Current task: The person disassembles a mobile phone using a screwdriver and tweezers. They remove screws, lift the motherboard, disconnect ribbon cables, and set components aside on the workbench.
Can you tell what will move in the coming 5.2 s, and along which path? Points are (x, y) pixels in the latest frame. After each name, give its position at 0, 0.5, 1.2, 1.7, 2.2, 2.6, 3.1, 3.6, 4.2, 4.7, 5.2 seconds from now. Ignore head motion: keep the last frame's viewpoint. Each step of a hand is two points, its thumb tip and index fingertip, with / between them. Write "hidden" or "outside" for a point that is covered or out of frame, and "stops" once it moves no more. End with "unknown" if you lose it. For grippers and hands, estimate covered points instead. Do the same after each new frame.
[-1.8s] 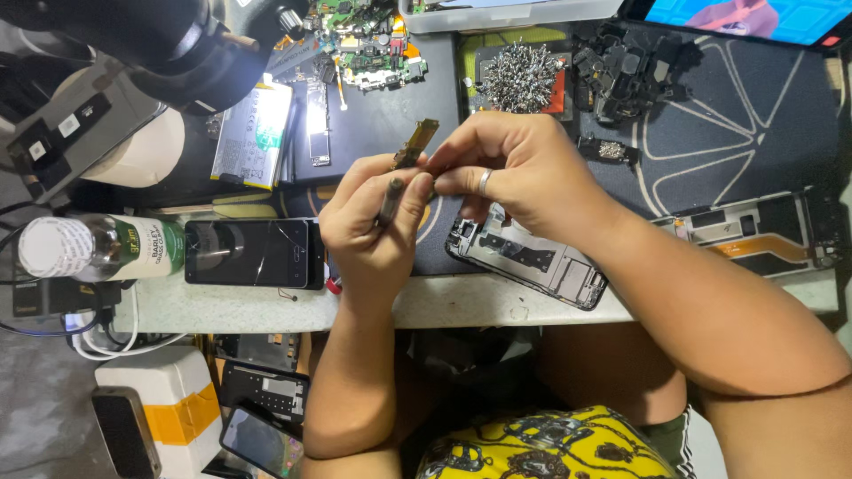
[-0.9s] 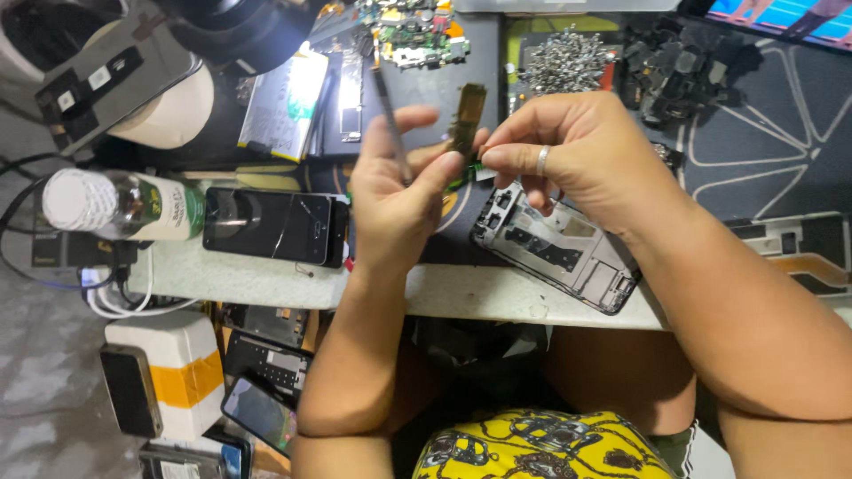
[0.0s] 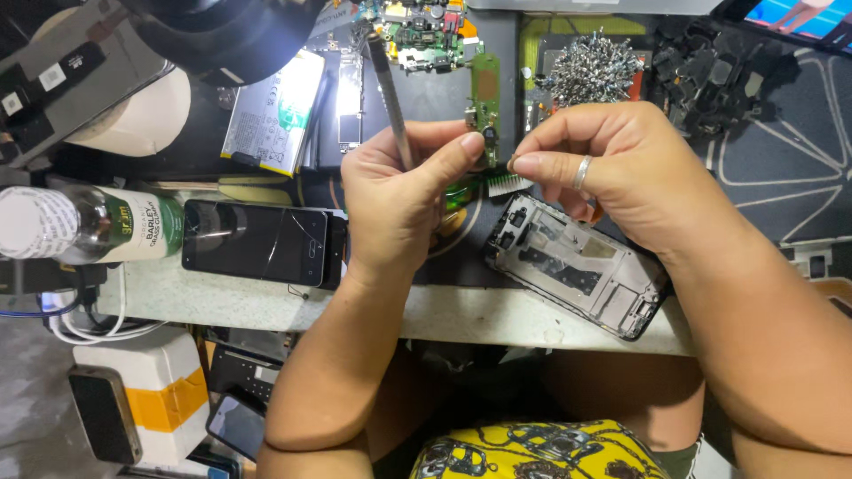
slim metal pry tool: (393, 109) (413, 113) (419, 118) (421, 121) (413, 118) (417, 118) (417, 118) (441, 123) (449, 113) (446, 115) (448, 120)
small green circuit board: (483, 112) (503, 122) (510, 121) (510, 119) (506, 119) (510, 119) (508, 117) (495, 120) (492, 120) (494, 121) (499, 123)
left hand: (469, 144)/(467, 126) (487, 154)/(486, 135) (493, 157)/(490, 138) (494, 163)/(488, 146) (490, 158)/(485, 143) (492, 162)/(486, 145) (492, 160)/(485, 143) (498, 166)/(489, 142) (496, 160)/(488, 147) (494, 169)/(489, 153) (494, 171)/(491, 149)
right hand: (528, 163)/(523, 167) (527, 171)/(525, 174) (527, 169)/(522, 168) (527, 168)/(522, 163) (527, 168)/(522, 166) (527, 172)/(522, 167) (524, 170)/(519, 163) (517, 172)/(515, 166) (510, 165)/(506, 160) (518, 165)/(513, 163) (517, 172)/(518, 165)

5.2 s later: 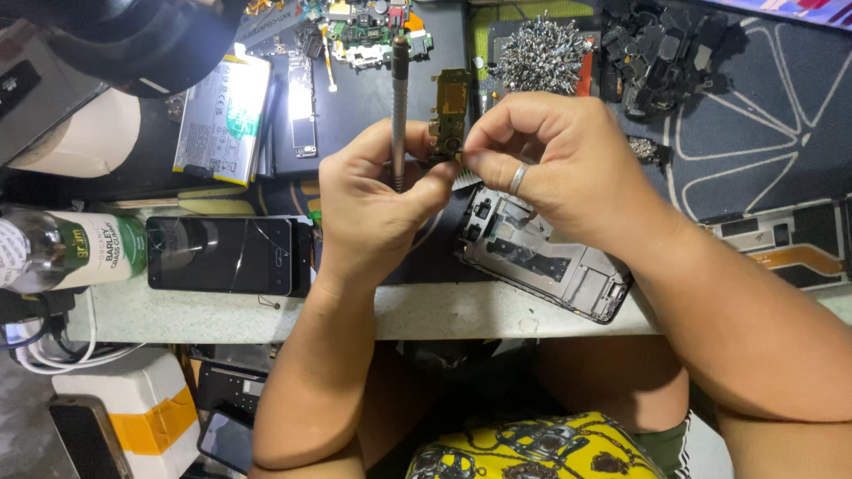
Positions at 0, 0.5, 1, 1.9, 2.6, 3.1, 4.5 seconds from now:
slim metal pry tool: (398, 117) (389, 107) (407, 114) (392, 117) (409, 124) (379, 122) (412, 169)
small green circuit board: (450, 116) (444, 105) (436, 132) (428, 131) (432, 128) (442, 106) (497, 148)
orange ribbon cable: hidden hidden (543, 213) hidden (539, 216) hidden (556, 233)
left hand: (451, 165)/(446, 142) (447, 161)/(444, 136) (446, 153)/(444, 143) (446, 161)/(442, 146) (446, 159)/(436, 157) (449, 167)/(435, 145) (479, 181)/(464, 158)
right hand: (474, 164)/(475, 157) (476, 152)/(472, 147) (472, 163)/(468, 148) (468, 171)/(462, 157) (469, 163)/(473, 153) (486, 150)/(482, 132) (479, 196)/(495, 170)

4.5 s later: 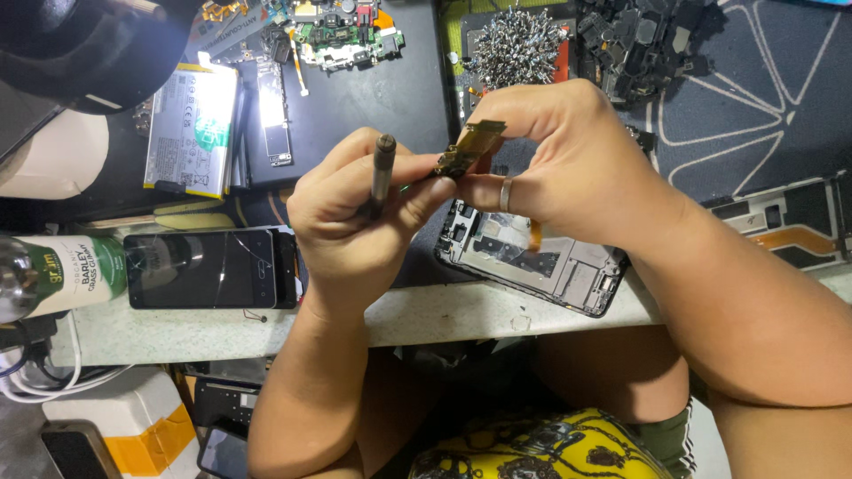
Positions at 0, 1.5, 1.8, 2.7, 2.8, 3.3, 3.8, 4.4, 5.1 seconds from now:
slim metal pry tool: (381, 176) (362, 173) (363, 172) (287, 114) (295, 111) (294, 111) (288, 111) (294, 105) (333, 121)
small green circuit board: (467, 149) (465, 158) (458, 157) (372, 111) (382, 119) (381, 120) (375, 118) (388, 116) (411, 129)
orange ribbon cable: (534, 233) (547, 249) (544, 252) (463, 72) (459, 109) (485, 74) (457, 93) (479, 46) (488, 34)
left hand: (451, 184)/(434, 161) (441, 184)/(429, 181) (438, 190)/(425, 181) (384, 131)/(359, 136) (391, 137)/(368, 138) (393, 143)/(365, 143) (382, 134)/(359, 138) (374, 129)/(378, 141) (405, 152)/(395, 158)
right hand: (452, 199)/(468, 171) (461, 212)/(442, 189) (454, 214)/(442, 196) (484, 108)/(466, 66) (487, 78)/(468, 72) (517, 40)/(504, 43) outside (454, 141)/(453, 38) (474, 128)/(475, 28)

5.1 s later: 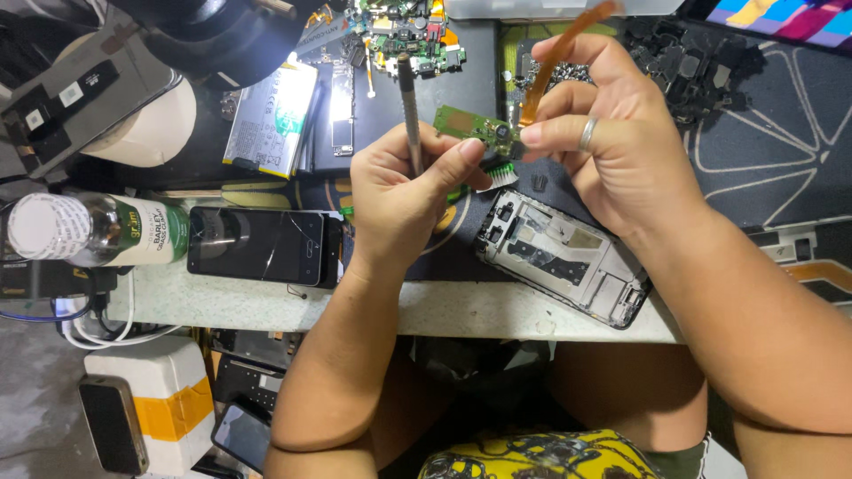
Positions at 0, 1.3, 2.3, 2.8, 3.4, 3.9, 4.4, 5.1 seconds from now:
slim metal pry tool: (411, 117) (418, 140) (530, 215) (489, 199) (393, 206) (512, 205) (483, 146) (496, 146)
silver phone midframe with black back: (563, 258) (563, 258) (563, 258) (563, 258) (546, 249) (568, 245) (588, 106) (588, 117)
left hand: (469, 149)/(459, 154) (481, 166)/(471, 166) (545, 201)/(498, 209) (523, 180)/(475, 192) (451, 137)/(422, 144) (528, 208)/(519, 187) (511, 161)/(509, 169) (507, 178)/(514, 180)
right hand: (532, 134)/(543, 51) (533, 138)/(579, 63) unknown

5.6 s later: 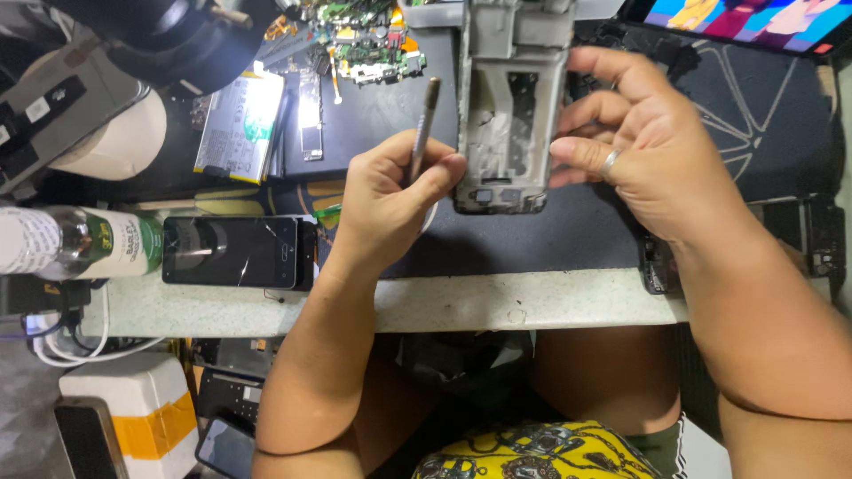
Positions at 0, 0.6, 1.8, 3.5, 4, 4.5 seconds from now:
slim metal pry tool: (422, 133) (344, 108) (371, 115) hidden (313, 132) (440, 146)
silver phone midframe with black back: (513, 96) (526, 100) (493, 131) hidden hidden hidden
phone frame with orange flex cable: (759, 245) (759, 245) (759, 245) (759, 245) (732, 247) (645, 284)
left hand: (458, 166)/(458, 167) (381, 126)/(400, 131) (421, 146)/(415, 109) (337, 123)/(335, 156) (377, 125)/(367, 130) (481, 176)/(457, 179)
right hand: (564, 149)/(568, 64) (542, 164)/(531, 163) (555, 157)/(555, 139) (486, 377)/(477, 361) (687, 286)/(700, 201) (624, 223)/(621, 205)

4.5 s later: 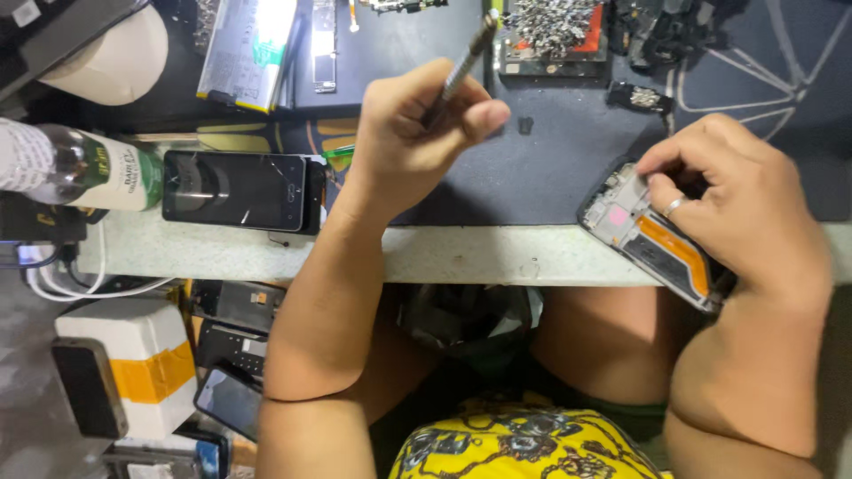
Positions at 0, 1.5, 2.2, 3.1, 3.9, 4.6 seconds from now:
slim metal pry tool: (458, 73) (529, 291) (394, 16) (467, 139) (232, 188) (391, 256)
phone frame with orange flex cable: (662, 239) (559, 29) (570, 13) (538, 199) (518, 205) (513, 207)
left hand: (501, 109)/(474, 113) (482, 271)/(495, 269) (438, 57)/(448, 37) (460, 191)/(462, 163) (295, 213)/(377, 142) (430, 215)/(413, 204)
right hand: (646, 173)/(644, 153) outside outside outside/(641, 3) (505, 161)/(513, 156) (490, 161)/(499, 156)

